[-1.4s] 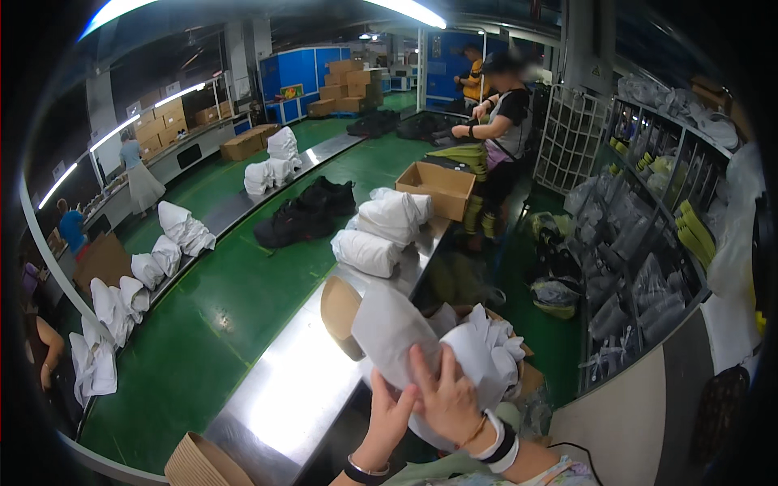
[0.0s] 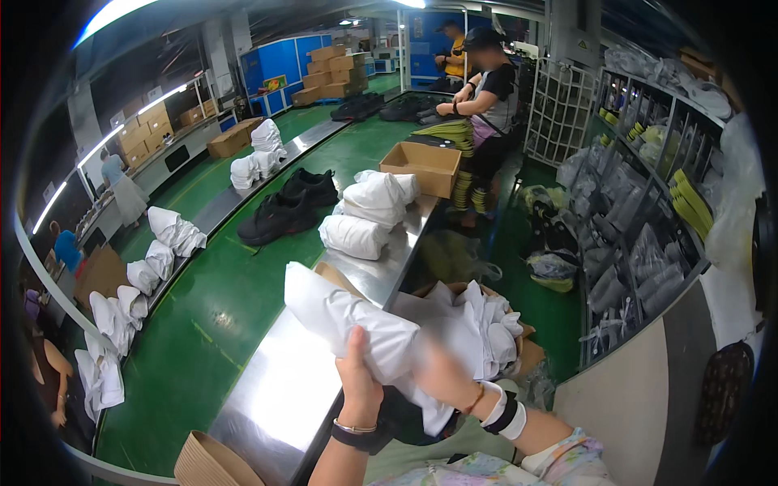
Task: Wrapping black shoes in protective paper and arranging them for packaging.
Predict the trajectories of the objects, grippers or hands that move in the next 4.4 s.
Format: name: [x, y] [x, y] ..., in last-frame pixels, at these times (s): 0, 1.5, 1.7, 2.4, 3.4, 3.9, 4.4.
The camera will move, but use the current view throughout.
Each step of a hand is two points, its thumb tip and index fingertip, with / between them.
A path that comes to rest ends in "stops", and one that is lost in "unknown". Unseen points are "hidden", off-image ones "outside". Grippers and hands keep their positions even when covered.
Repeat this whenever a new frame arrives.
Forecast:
white paper-wrapped shoe insert: [353, 326] [338, 338] [342, 340] [380, 327] [331, 326] [332, 305] [336, 224]
left hand: [354, 327]/[364, 319] [315, 353]/[361, 328] [319, 351]/[365, 326] [385, 356]/[360, 330] [281, 299]/[291, 288] [286, 278]/[296, 276] [290, 210]/[310, 211]
right hand: [414, 373]/[420, 327] [398, 363]/[392, 347] [400, 366]/[393, 358] [449, 326]/[435, 320] [398, 302]/[363, 303] [346, 327]/[392, 271] [348, 231]/[364, 208]

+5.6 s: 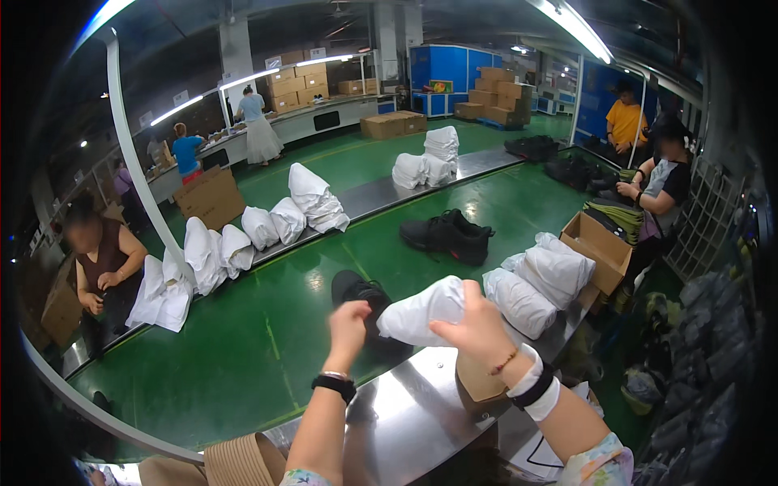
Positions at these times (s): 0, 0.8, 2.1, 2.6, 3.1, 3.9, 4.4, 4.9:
white paper-wrapped shoe insert: [424, 312] [369, 315] [323, 308] [296, 313] stops
black sneaker: [365, 304] [361, 323] [324, 308] [300, 318] stops
black sneaker: [446, 237] [446, 237] [446, 237] [446, 237] [446, 237] [425, 261] [390, 295] [389, 310]
white paper-wrapped shoe insert: [557, 270] [557, 270] [556, 265] [577, 235] [500, 268] [552, 261] [438, 300] [399, 285]
left hand: [360, 314]/[366, 308] [361, 293]/[360, 286] [320, 292]/[308, 275] [411, 251]/[401, 242] [497, 274]/[488, 270] [437, 279]/[433, 275] [385, 287]/[380, 264] [386, 279]/[386, 272]
right hand: [437, 320]/[461, 290] [374, 321]/[386, 290] [565, 276]/[593, 245] [583, 254]/[596, 243] [508, 300]/[517, 275] [568, 294]/[578, 276] [450, 302]/[455, 304] [414, 291]/[427, 273]

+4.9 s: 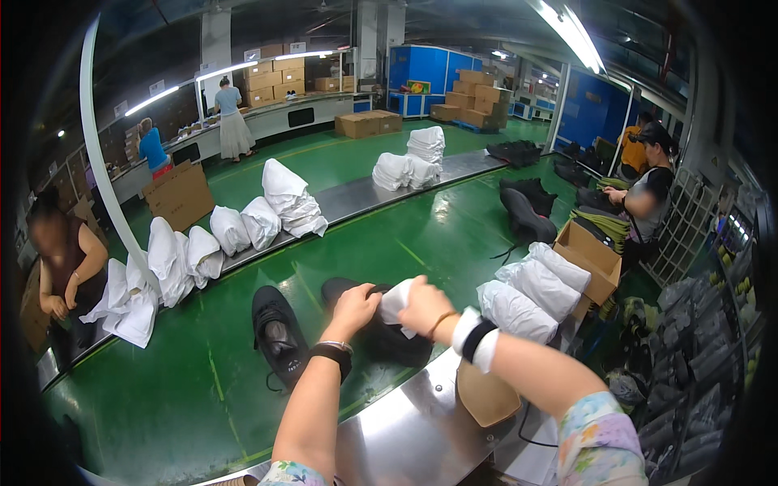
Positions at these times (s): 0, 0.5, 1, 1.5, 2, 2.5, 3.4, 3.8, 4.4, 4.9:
black sneaker: [379, 328] [373, 329] [372, 326] [335, 321] [306, 330] stops
white paper-wrapped shoe insert: [396, 304] [386, 317] [372, 321] [354, 326] [330, 332] stops
brown cardboard shoe insert: [487, 391] [487, 391] [487, 391] [487, 391] [468, 383] [453, 388] [434, 402] [416, 432] [394, 437] [403, 435]
brown cardboard shoe insert: hidden hidden hidden hidden [473, 393] [463, 404] [477, 385] [492, 376] stops
left hand: [375, 294]/[373, 285] [378, 295]/[375, 288] [373, 298]/[375, 286] [318, 293]/[317, 274] [470, 368]/[461, 373] [467, 380]/[465, 387] [405, 393]/[418, 383] [386, 419]/[400, 418] [347, 427]/[360, 427] [358, 422]/[372, 426]
right hand: [407, 308]/[422, 288] [396, 338]/[399, 320] [388, 323]/[384, 319] [516, 369]/[520, 334] [487, 423]/[492, 418] [477, 398]/[477, 380] [485, 369]/[486, 352] [560, 366]/[556, 351] [503, 467]/[521, 455] [518, 463]/[521, 464]

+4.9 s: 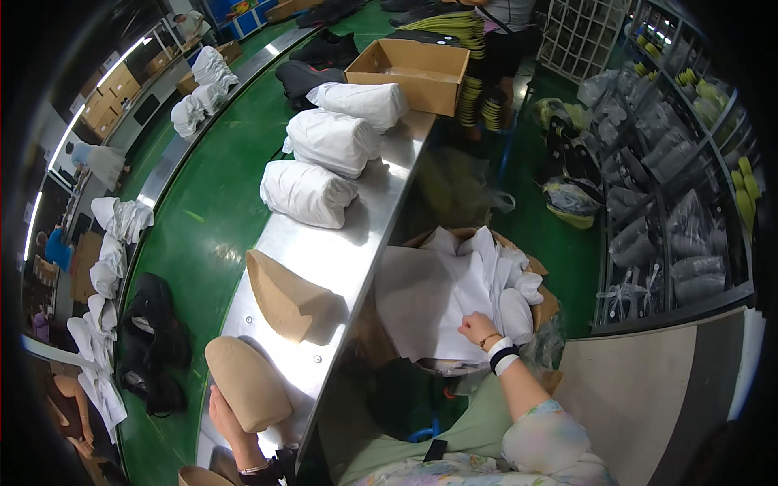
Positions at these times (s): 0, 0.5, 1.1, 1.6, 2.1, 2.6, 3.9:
white wrapping paper sheet: [428, 304] [427, 343] [372, 462] [292, 445] [295, 411] [275, 404] [261, 407]
left hand: [212, 386]/[229, 382] [198, 416]/[194, 405] [329, 447]/[340, 423] [219, 440]/[220, 421] [225, 388]/[227, 384] [236, 401]/[236, 392] [222, 414]/[225, 379]
right hand: [457, 333]/[463, 333] [473, 381]/[482, 381] outside/[492, 445] [277, 395]/[283, 385] [254, 338]/[254, 306] [263, 414]/[238, 380] [244, 357]/[240, 357]

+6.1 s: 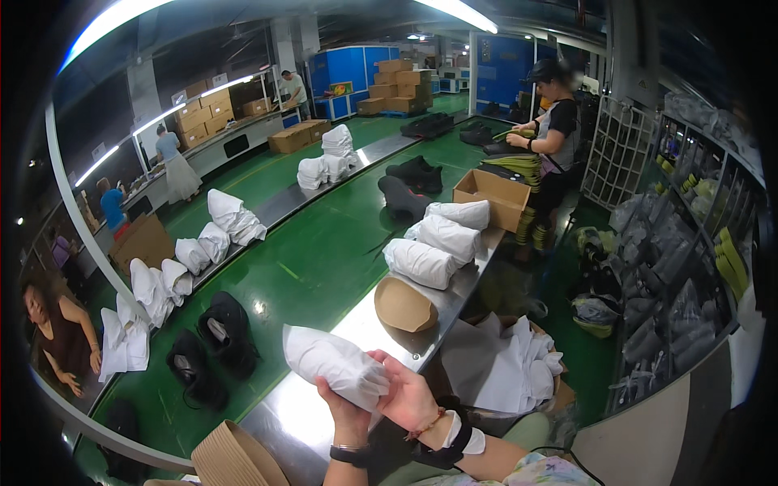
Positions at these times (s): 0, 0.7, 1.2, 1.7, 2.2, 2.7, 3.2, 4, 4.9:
brown cardboard shoe insert: [405, 305] [405, 305] [405, 305] [405, 305] [405, 305] [405, 305] [405, 305] [402, 355] [352, 353]
white wrapping paper sheet: [336, 364] [359, 353] [458, 248] [460, 238] [461, 243] [469, 236] stops
white paper-wrapped shoe insert: [459, 214] [459, 214] [459, 214] [459, 214] [458, 215] [478, 216] [486, 218] stops
left hand: [314, 378]/[350, 349] [347, 366]/[375, 350] [414, 284]/[418, 278] [444, 233]/[435, 214] [451, 243]/[444, 228] [464, 243]/[450, 222] [396, 229]/[383, 221] [389, 315]/[383, 308] [329, 338]/[326, 336]
right hand: [389, 361]/[372, 353] [374, 392]/[405, 343] [464, 284]/[476, 260] [468, 256]/[485, 234] [473, 218]/[477, 196] [491, 231]/[504, 225] [491, 255]/[490, 242] [420, 375]/[425, 343] [483, 403]/[503, 393]

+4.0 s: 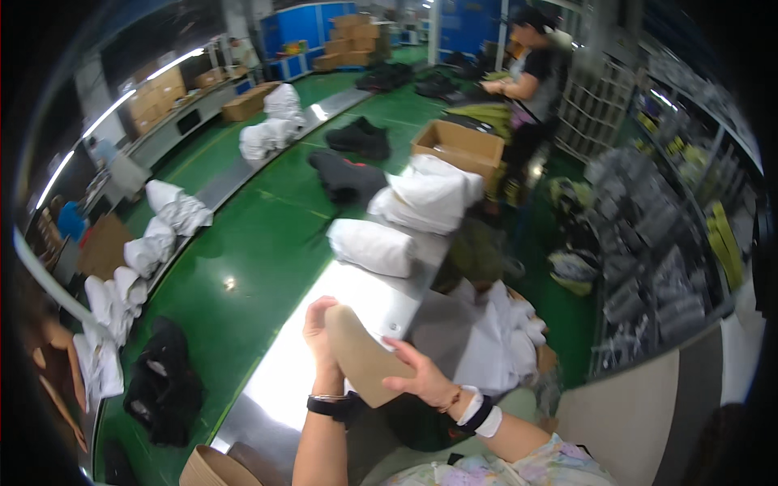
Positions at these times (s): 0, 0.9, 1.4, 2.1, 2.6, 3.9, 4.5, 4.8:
brown cardboard shoe insert: [365, 355] [313, 350] [339, 345] stops
white wrapping paper sheet: hidden [447, 345] [450, 343] [453, 347] [446, 366] [453, 364] stops
left hand: [344, 310]/[336, 303] [284, 339]/[282, 334] [311, 348]/[307, 341] [409, 378]/[418, 388] [478, 381]/[468, 382] [451, 379]/[442, 382] [442, 395]/[435, 394] [438, 394]/[432, 391]
right hand: [386, 380]/[390, 337] [463, 377]/[483, 365] [472, 367]/[476, 370] [476, 374]/[480, 379] [469, 356]/[470, 347] [510, 326]/[510, 327] [467, 346]/[466, 327] [480, 339]/[482, 313]

